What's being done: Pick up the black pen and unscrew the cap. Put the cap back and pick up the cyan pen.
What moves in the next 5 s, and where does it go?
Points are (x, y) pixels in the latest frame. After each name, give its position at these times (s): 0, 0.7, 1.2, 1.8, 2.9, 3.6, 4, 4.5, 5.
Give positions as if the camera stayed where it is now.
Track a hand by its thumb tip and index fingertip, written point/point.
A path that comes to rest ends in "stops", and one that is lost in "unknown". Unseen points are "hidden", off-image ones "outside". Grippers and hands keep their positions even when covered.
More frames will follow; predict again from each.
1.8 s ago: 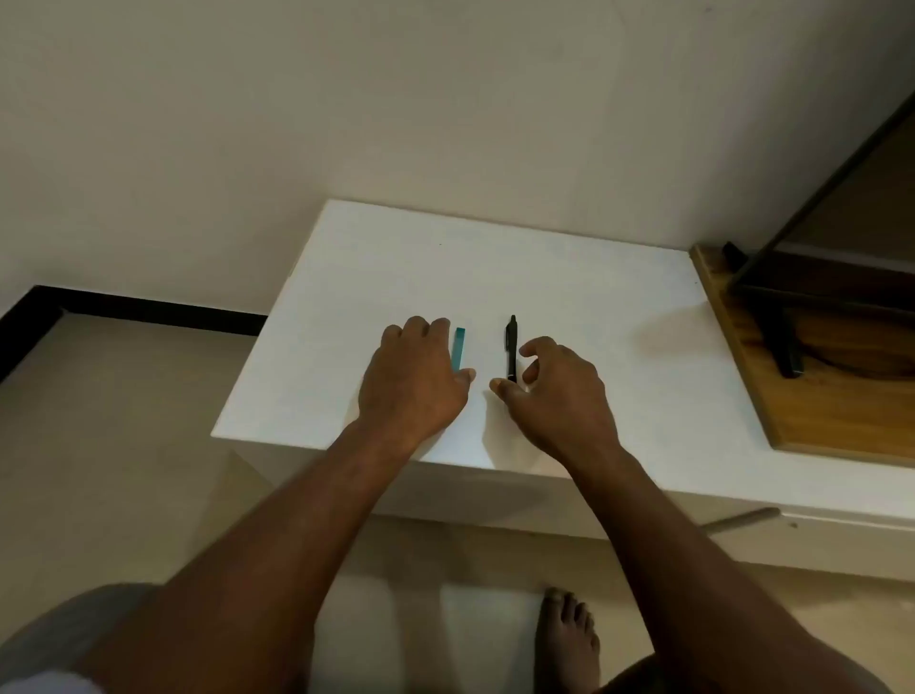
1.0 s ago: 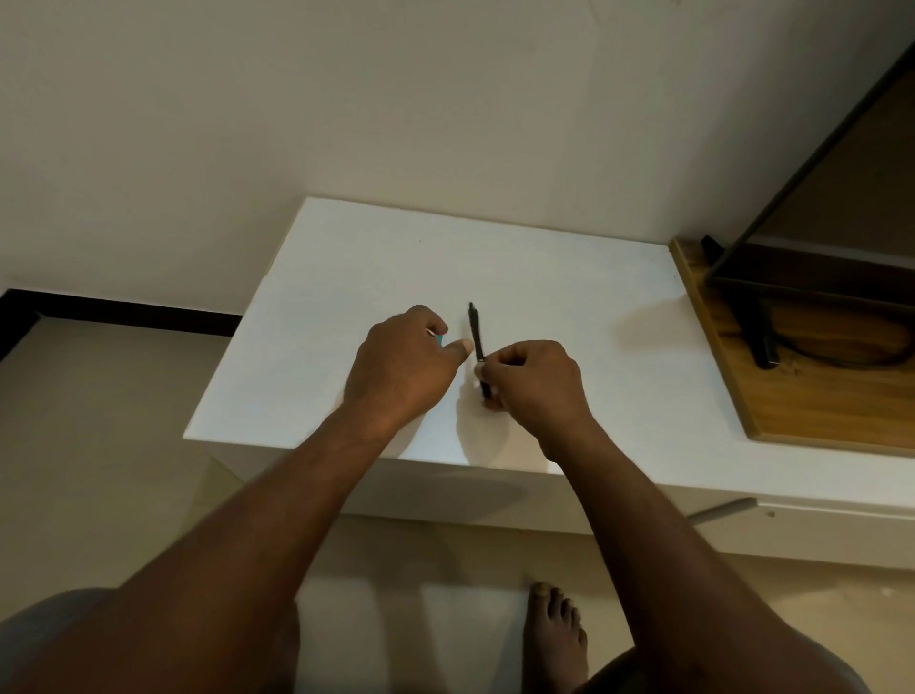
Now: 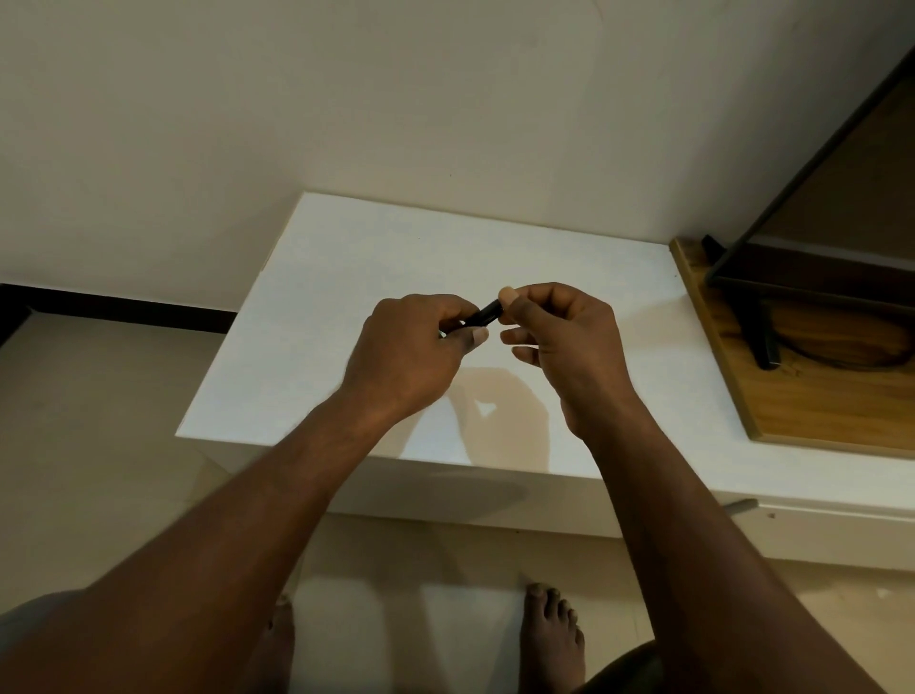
black mechanical pencil: (475, 321) (488, 326) (477, 333) (472, 331) (469, 331) (486, 344) (486, 347) (473, 342) (467, 343)
small black pencil cap: (503, 303) (517, 307) (547, 289) (552, 349) (563, 360) stops
tiny pencil eraser: hidden hidden (503, 316) (496, 313) (496, 313) (509, 327) (519, 337) (531, 347) (543, 358)
left hand: (480, 322)/(482, 311) (490, 326)/(489, 322) (476, 337)/(475, 340) (472, 339)/(469, 336) (471, 339)/(468, 337) (486, 349)/(483, 345) (482, 353)/(482, 347) (471, 351)/(465, 353) (477, 351)/(464, 347)
right hand: (511, 292)/(506, 306) (524, 294)/(521, 308) (561, 283)/(552, 289) (568, 344)/(555, 345) (570, 304)/(569, 314) (514, 317)/(516, 333) (536, 314)/(530, 328) (559, 336)/(554, 340) (544, 308)/(546, 321)

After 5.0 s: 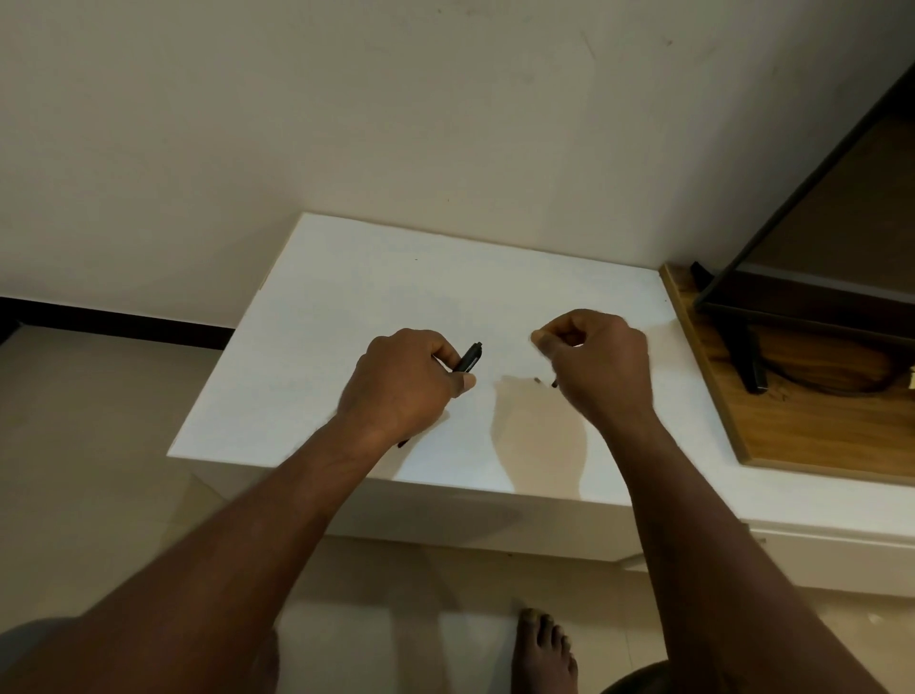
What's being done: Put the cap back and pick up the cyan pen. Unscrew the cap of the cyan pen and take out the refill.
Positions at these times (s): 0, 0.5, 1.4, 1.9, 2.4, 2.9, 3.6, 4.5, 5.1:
black mechanical pencil: (463, 366) (469, 396) (496, 421) (496, 419) (508, 416) (513, 429) stops
cyan lead refill tube: hidden hidden (431, 359) (432, 366) (430, 364) (465, 365) (426, 368) (452, 353) (455, 342)
teal refill tube cap: hidden hidden (434, 346) (438, 349) (434, 353) (474, 350) hidden hidden (533, 339)
left hand: (473, 373)/(459, 369) (474, 374)/(465, 359) (444, 364)/(408, 355) (436, 373)/(410, 375) (418, 380)/(406, 389) (447, 373)/(443, 382) (424, 353)/(428, 357) (448, 342)/(455, 340) (449, 341)/(453, 336)
right hand: (538, 331)/(540, 344) (475, 353)/(474, 367) (481, 382)/(497, 396) (491, 378)/(505, 394) (503, 366)/(523, 378) (475, 323)/(486, 335) (442, 325)/(440, 329) (466, 313)/(468, 327) (521, 319)/(508, 314)

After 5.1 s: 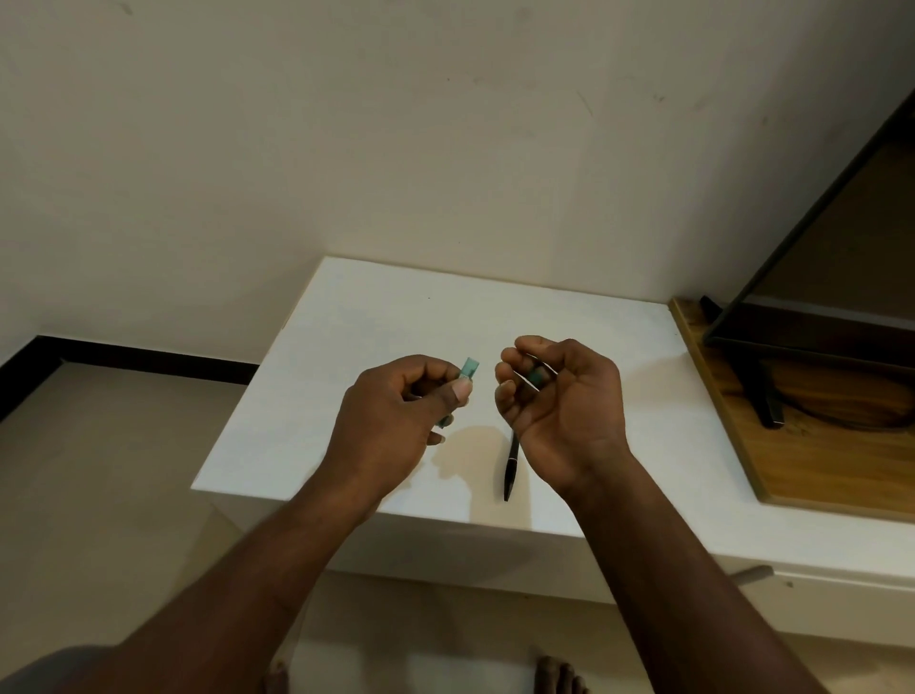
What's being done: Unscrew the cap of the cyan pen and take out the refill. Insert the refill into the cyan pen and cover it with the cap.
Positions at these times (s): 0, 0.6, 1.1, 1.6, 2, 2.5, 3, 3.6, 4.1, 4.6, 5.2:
cyan lead refill tube: (463, 379) (446, 378) (427, 371) (414, 368) (409, 362) (410, 362) (405, 366) (404, 369) (388, 375) (463, 413) (483, 454)
teal refill tube cap: (538, 376) hidden hidden hidden hidden hidden hidden hidden hidden (510, 423) hidden
thin pencil lead: hidden hidden hidden hidden hidden hidden hidden (433, 391) (450, 365) (523, 346) (465, 361)
left hand: (457, 379)/(461, 374) (441, 376)/(444, 361) (409, 350)/(421, 361) (391, 350)/(388, 335) (392, 335)/(384, 310) (391, 337)/(388, 315) (382, 346)/(379, 331) (385, 352)/(379, 342) (380, 375)/(382, 376) (458, 406)/(462, 410) (478, 419)/(473, 441)
right hand: (526, 357)/(513, 353) (473, 364)/(466, 372) (444, 384)/(444, 362) (452, 395)/(428, 397) (456, 404)/(424, 399) (451, 405)/(421, 401) (439, 397)/(423, 409) (449, 394)/(440, 405) (488, 372)/(480, 384) (528, 382)/(523, 379) (485, 394)/(462, 402)

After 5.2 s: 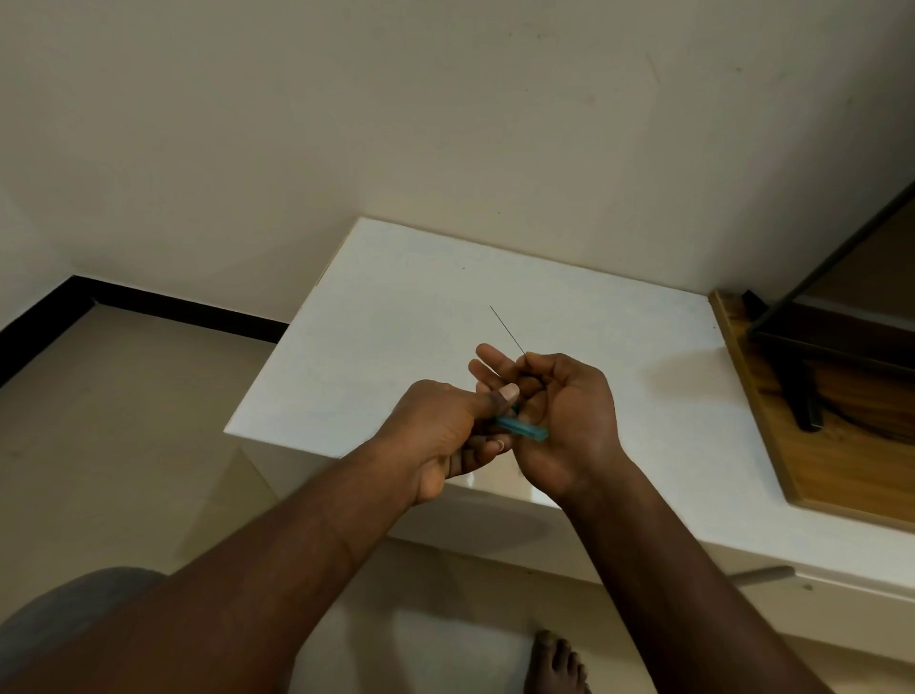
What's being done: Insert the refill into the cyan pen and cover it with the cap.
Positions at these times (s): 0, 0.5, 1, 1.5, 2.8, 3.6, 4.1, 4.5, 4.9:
cyan lead refill tube: (515, 426) (511, 430) (509, 430) (506, 421) (484, 384) (484, 380) (450, 340) (452, 339) (471, 342)
teal refill tube cap: hidden hidden hidden (515, 401) (495, 363) (501, 353) (498, 340) (493, 343) (505, 344)
thin pencil lead: (508, 331) (493, 336) (485, 335) (495, 333) hidden hidden hidden hidden hidden
left hand: (514, 391)/(504, 413) (510, 405)/(501, 419) (510, 406)/(505, 419) (509, 402)/(504, 414) (496, 375)/(488, 379) (492, 353)/(489, 369) (436, 306)/(434, 326) (435, 304)/(429, 319) (454, 312)/(446, 325)
right hand: (522, 367)/(504, 371) (516, 371)/(501, 375) (515, 367)/(510, 370) (537, 363)/(537, 364) (546, 351)/(539, 361) (508, 338)/(504, 362) (513, 333)/(501, 342) (511, 341)/(500, 343) (526, 335)/(518, 336)

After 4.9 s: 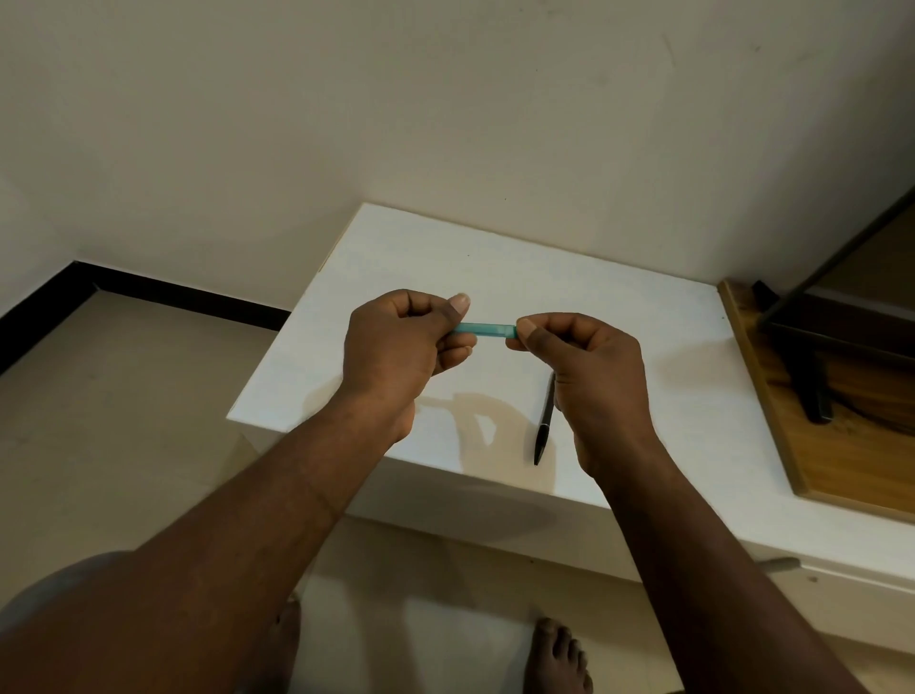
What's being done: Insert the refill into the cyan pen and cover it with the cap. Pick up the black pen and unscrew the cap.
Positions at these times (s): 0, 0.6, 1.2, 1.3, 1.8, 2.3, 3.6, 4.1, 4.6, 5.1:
black mechanical pencil: (546, 418) (546, 418) (546, 418) (546, 418) (546, 418) (546, 418) (534, 413) (535, 412) (530, 411) (525, 406)
cyan lead refill tube: (478, 329) (489, 342) (507, 337) (511, 338) (507, 353) (456, 374) (439, 359) (427, 356) hidden hidden
teal refill tube cap: (512, 332) (519, 337) (526, 333) (528, 333) (523, 346) (470, 364) (441, 351) (431, 343) hidden hidden
left hand: (461, 298)/(452, 312) (476, 322)/(466, 329) (493, 326)/(492, 331) (493, 341)/(497, 338) (488, 357)/(493, 354) (444, 374)/(431, 379) (428, 380)/(415, 389) (404, 363)/(400, 362) (429, 365)/(427, 365) (434, 374)/(443, 371)
right hand: (533, 323)/(525, 324) (538, 328)/(531, 327) (544, 325)/(538, 324) (545, 326)/(539, 325) (538, 331)/(535, 334) (532, 391)/(564, 393) (537, 413)/(547, 395) (534, 411)/(545, 393) (528, 410)/(538, 392) (518, 405)/(533, 387)

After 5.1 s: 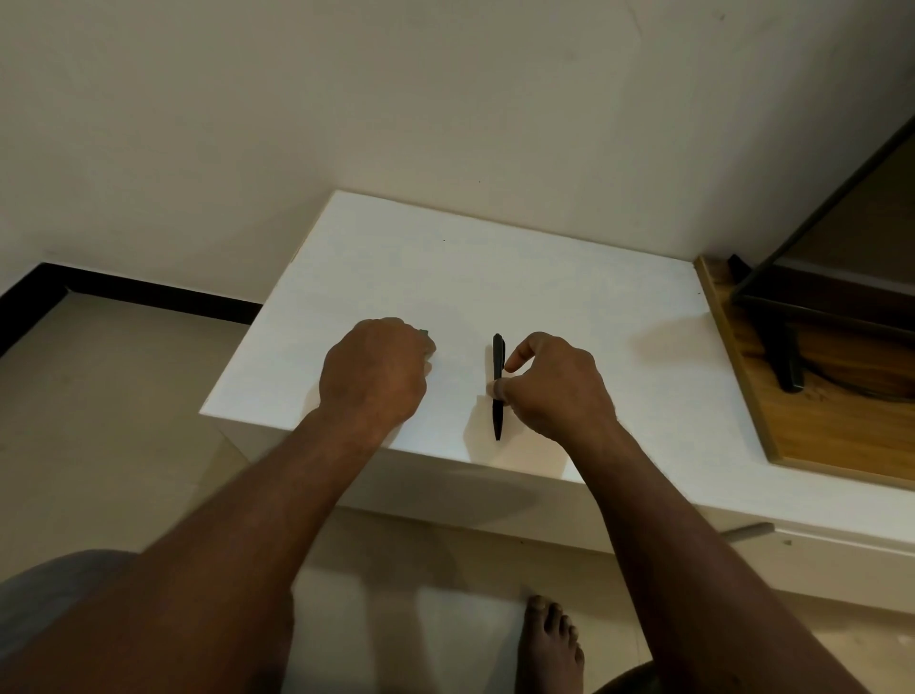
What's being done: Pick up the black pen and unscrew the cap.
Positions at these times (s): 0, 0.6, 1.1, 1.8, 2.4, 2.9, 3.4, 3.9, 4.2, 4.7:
black mechanical pencil: (497, 386) (461, 369) (440, 353) (447, 362) (468, 393) (469, 395) (469, 397) (471, 394) (479, 380) (486, 363)
left hand: (410, 360)/(419, 356) (467, 316)/(463, 347) (455, 303)/(458, 318) (468, 313)/(468, 331) (502, 362)/(498, 369) (504, 367)/(501, 373) (506, 367)/(503, 371) (503, 359)/(501, 366) (503, 343)/(511, 341) (501, 326)/(513, 320)
right hand: (495, 387)/(510, 368) (451, 371)/(475, 355) (519, 344)/(500, 339) (517, 340)/(505, 326) (547, 306)/(519, 293) (542, 308)/(512, 296) (538, 308)/(510, 297) (523, 297)/(495, 294) (516, 289)/(488, 282) (532, 270)/(486, 274)

